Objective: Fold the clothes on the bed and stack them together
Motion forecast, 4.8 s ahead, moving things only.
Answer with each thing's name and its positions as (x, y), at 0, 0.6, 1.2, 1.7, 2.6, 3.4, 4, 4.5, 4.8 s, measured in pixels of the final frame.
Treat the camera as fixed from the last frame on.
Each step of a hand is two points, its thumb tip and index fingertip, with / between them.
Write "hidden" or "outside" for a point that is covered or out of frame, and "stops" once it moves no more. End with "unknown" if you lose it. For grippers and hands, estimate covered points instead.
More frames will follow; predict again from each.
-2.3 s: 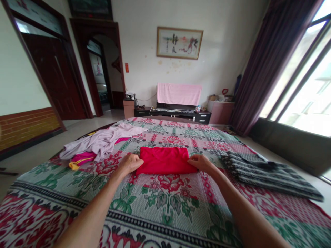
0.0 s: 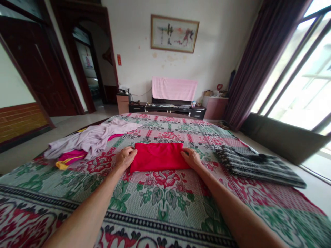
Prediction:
red folded garment: (159, 157) (159, 157) (161, 157) (160, 157) (160, 156) (164, 156) (233, 154) (260, 159) (255, 161)
left hand: (134, 151)/(134, 155) (141, 152)/(141, 146) (138, 151)/(136, 147) (137, 153)/(134, 155) (137, 149)/(134, 148) (139, 149)/(138, 143) (201, 143)/(198, 135) (225, 150)/(220, 143) (223, 154)/(218, 147)
right hand: (183, 152)/(181, 151) (182, 153)/(181, 150) (192, 149)/(189, 148) (181, 152)/(181, 155) (182, 150)/(182, 147) (191, 150)/(189, 146) (268, 152)/(262, 147) (291, 154)/(286, 151) (285, 161)/(279, 157)

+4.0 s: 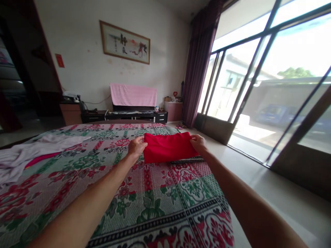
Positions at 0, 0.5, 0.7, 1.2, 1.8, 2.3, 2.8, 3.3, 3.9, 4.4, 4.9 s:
red folded garment: (169, 147) (189, 147) (188, 149) (187, 149) (178, 149) stops
pale pink shirt: (28, 151) (28, 151) (28, 151) (28, 151) (28, 151) (28, 151) (15, 163) (34, 159) (73, 160) (77, 163) (93, 163)
left hand: (146, 144)/(144, 137) (168, 145)/(165, 140) (168, 149)/(165, 144) (164, 151)/(163, 145) (85, 172)/(86, 172) (68, 179)/(71, 179) outside (57, 165)/(55, 171) (90, 167)/(90, 170) (65, 173)/(64, 176) (82, 167)/(82, 171)
right hand: (191, 141)/(189, 137) (205, 139)/(203, 137) (204, 144)/(202, 143) (205, 143)/(204, 143) (152, 165)/(149, 167) (116, 161)/(114, 164) (115, 161)/(113, 163) (116, 161)/(114, 163) (111, 162)/(109, 162) (97, 175)/(94, 171) (123, 152)/(121, 153)

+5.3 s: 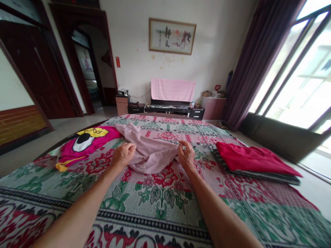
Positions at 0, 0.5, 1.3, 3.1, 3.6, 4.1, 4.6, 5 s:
pale pink shirt: (147, 152) (150, 150) (154, 158) (157, 157) (149, 154) (151, 149) (150, 148) (156, 149)
left hand: (134, 147)/(135, 148) (132, 156)/(132, 156) (146, 158)/(146, 163) (126, 156)/(130, 153) (109, 138)/(110, 137) (114, 144)/(114, 141) (140, 157)/(139, 154) (133, 145)/(133, 148)
right hand: (181, 145)/(178, 143) (151, 170)/(150, 161) (174, 148)/(174, 153) (176, 168)/(171, 165) (182, 155)/(177, 156) (187, 140)/(185, 138) (187, 149)/(185, 151) (186, 141)/(186, 149)

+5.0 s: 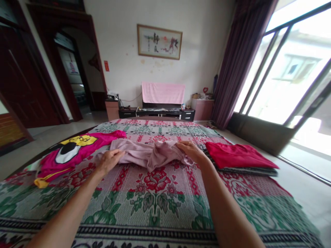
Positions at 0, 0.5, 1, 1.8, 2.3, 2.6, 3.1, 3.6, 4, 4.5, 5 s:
pale pink shirt: (149, 154) (148, 157) (148, 158) (140, 157) (151, 157) (149, 163) (150, 163) (148, 161) (146, 165) (149, 164) (149, 163)
magenta cartoon-print shirt: (71, 152) (71, 152) (71, 152) (71, 152) (71, 152) (71, 152) (71, 152) (71, 152) (70, 149) (80, 146) (83, 149)
left hand: (123, 152)/(124, 155) (117, 154)/(116, 156) (112, 154)/(111, 155) (102, 156)/(103, 155) (122, 165)/(120, 171) (125, 171)/(125, 168) (130, 185)/(131, 166) (119, 170)/(120, 171) (66, 164)/(58, 159) (88, 161)/(92, 162) (103, 165)/(107, 166)
right hand: (176, 144)/(178, 151) (176, 151)/(177, 155) (184, 157)/(183, 159) (160, 141)/(158, 144) (203, 141)/(199, 144) (190, 158)/(191, 155) (181, 161)/(183, 156) (179, 162)/(179, 162) (178, 163)/(178, 162) stops

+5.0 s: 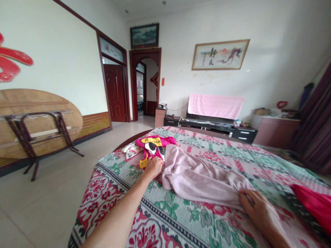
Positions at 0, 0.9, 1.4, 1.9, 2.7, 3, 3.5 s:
pale pink shirt: (201, 178) (199, 179) (197, 179) (200, 178) (203, 176) (196, 172) (191, 171)
magenta cartoon-print shirt: (154, 147) (157, 149) (157, 148) (182, 158) stops
left hand: (162, 164)/(163, 165) (158, 164)/(163, 165) (141, 155)/(143, 151) (167, 178)/(169, 176) (165, 174)/(165, 164) (162, 170)/(163, 165) (155, 153)/(157, 155)
right hand: (240, 195)/(238, 193) (241, 195)/(238, 193) (242, 195)/(237, 193) (248, 195)/(241, 191) (265, 195)/(261, 190) (240, 197)/(237, 189) (253, 191)/(245, 187)

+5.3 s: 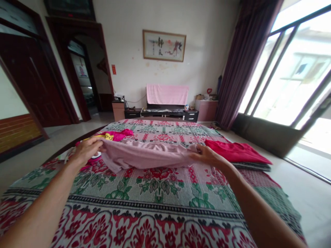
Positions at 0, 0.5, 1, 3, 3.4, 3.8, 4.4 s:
pale pink shirt: (149, 154) (156, 161) (155, 96) (156, 145) (157, 146) (156, 146) (153, 145)
left hand: (104, 144)/(105, 141) (111, 147)/(110, 146) (104, 81)/(103, 82) (125, 146)/(125, 147) (128, 151)/(128, 150) stops
right hand: (192, 158)/(194, 157) (198, 149)/(198, 152) (194, 79)/(191, 76) (187, 146)/(184, 147) (181, 139)/(181, 142) (180, 139)/(180, 142) (172, 144)/(171, 145)

